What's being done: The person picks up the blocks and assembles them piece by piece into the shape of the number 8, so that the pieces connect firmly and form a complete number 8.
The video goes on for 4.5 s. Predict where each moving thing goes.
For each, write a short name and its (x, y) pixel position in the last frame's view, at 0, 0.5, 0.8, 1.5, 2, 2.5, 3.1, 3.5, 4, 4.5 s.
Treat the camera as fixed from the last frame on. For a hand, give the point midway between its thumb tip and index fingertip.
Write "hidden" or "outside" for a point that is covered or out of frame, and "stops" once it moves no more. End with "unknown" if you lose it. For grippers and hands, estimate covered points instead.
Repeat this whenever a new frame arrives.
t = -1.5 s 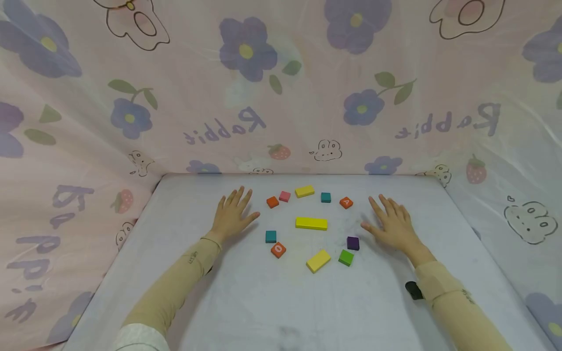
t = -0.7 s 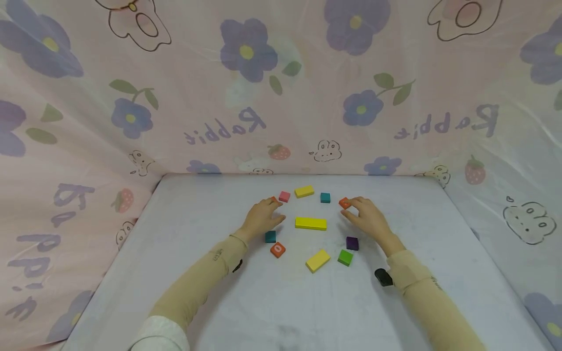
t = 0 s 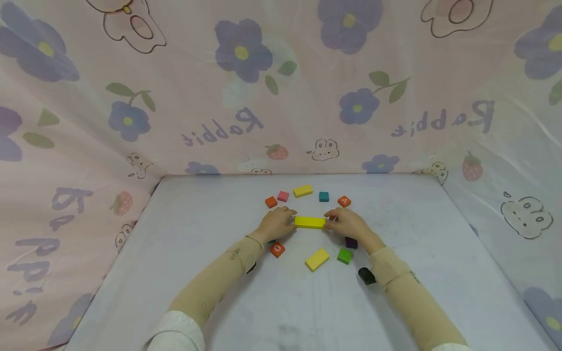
purple square block: (351, 243) (351, 243) (351, 243) (351, 240) (348, 239) (337, 233) (332, 229) stops
right hand: (327, 223) (326, 224) (328, 222) (354, 240) (355, 241) (344, 235) (338, 230) (338, 230) (337, 227) (346, 208)

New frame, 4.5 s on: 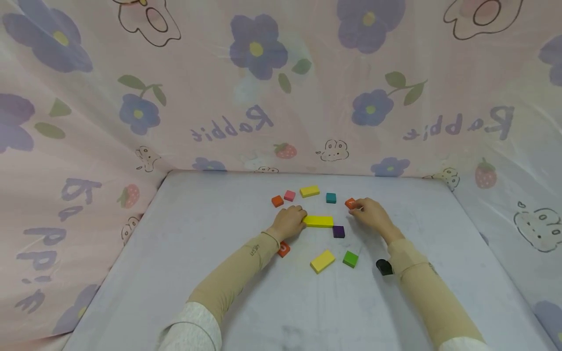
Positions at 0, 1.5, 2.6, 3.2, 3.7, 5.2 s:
orange block with letter A: (351, 204) (350, 205) (335, 213) stops
left hand: (309, 222) (309, 222) (309, 222) (309, 222) (308, 222) (288, 206)
right hand: (354, 210) (357, 206) (342, 214) stops

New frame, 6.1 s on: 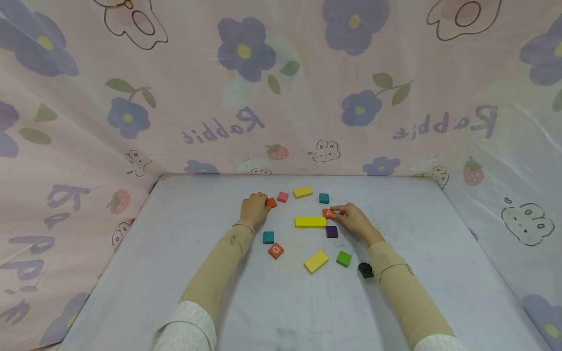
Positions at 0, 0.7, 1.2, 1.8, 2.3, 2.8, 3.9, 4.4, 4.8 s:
plain orange square block: (271, 203) (281, 209) (288, 212) stops
left hand: (270, 205) (282, 210) (289, 212) (291, 215) (290, 214) (283, 219) (267, 239) (270, 239) (278, 238)

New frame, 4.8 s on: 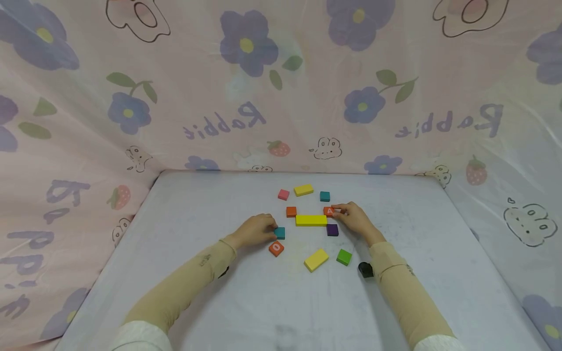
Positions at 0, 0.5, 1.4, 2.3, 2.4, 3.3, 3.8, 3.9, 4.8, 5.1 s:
teal square block: (279, 233) (289, 231) stops
green square block: (344, 256) (344, 256) (344, 256) (344, 256) (344, 256) (344, 256) (344, 257) (344, 256) (336, 246) (332, 244)
left hand: (279, 235) (289, 233) stops
right hand: (336, 211) (336, 212) (336, 211) (337, 212) (337, 211) (344, 243) (349, 260) (350, 260) (342, 250) (338, 248)

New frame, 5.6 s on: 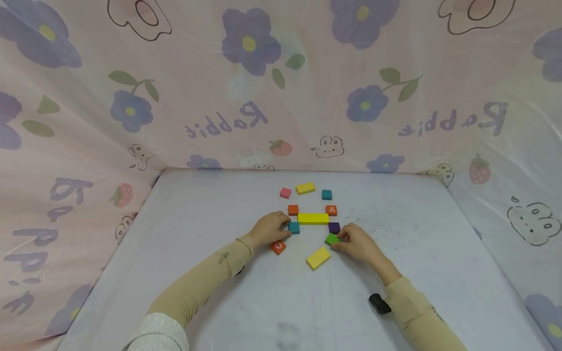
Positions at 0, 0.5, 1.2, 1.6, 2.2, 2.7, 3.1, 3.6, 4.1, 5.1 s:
orange block with letter O: (278, 248) (278, 248) (278, 248) (278, 246) (286, 244) (295, 241) (299, 240) stops
left hand: (293, 229) (293, 228) (282, 243) (278, 250) (285, 250) (295, 247) stops
right hand: (339, 244) (338, 244) (338, 244) (337, 245) (338, 244) (338, 244) (338, 244) (337, 245) (338, 244) (322, 260)

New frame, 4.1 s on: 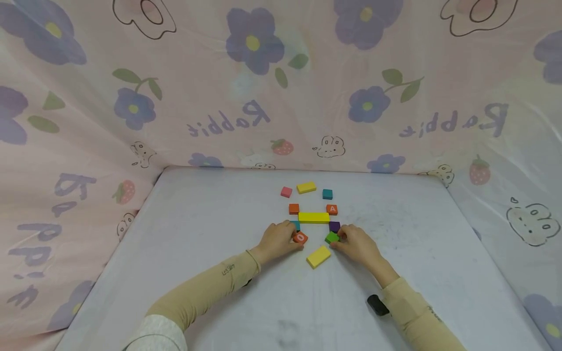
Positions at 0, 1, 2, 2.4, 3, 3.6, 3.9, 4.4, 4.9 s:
right hand: (338, 243) (323, 258) (322, 251) (321, 250) (322, 242) (333, 202) (336, 189) (337, 189) (334, 193)

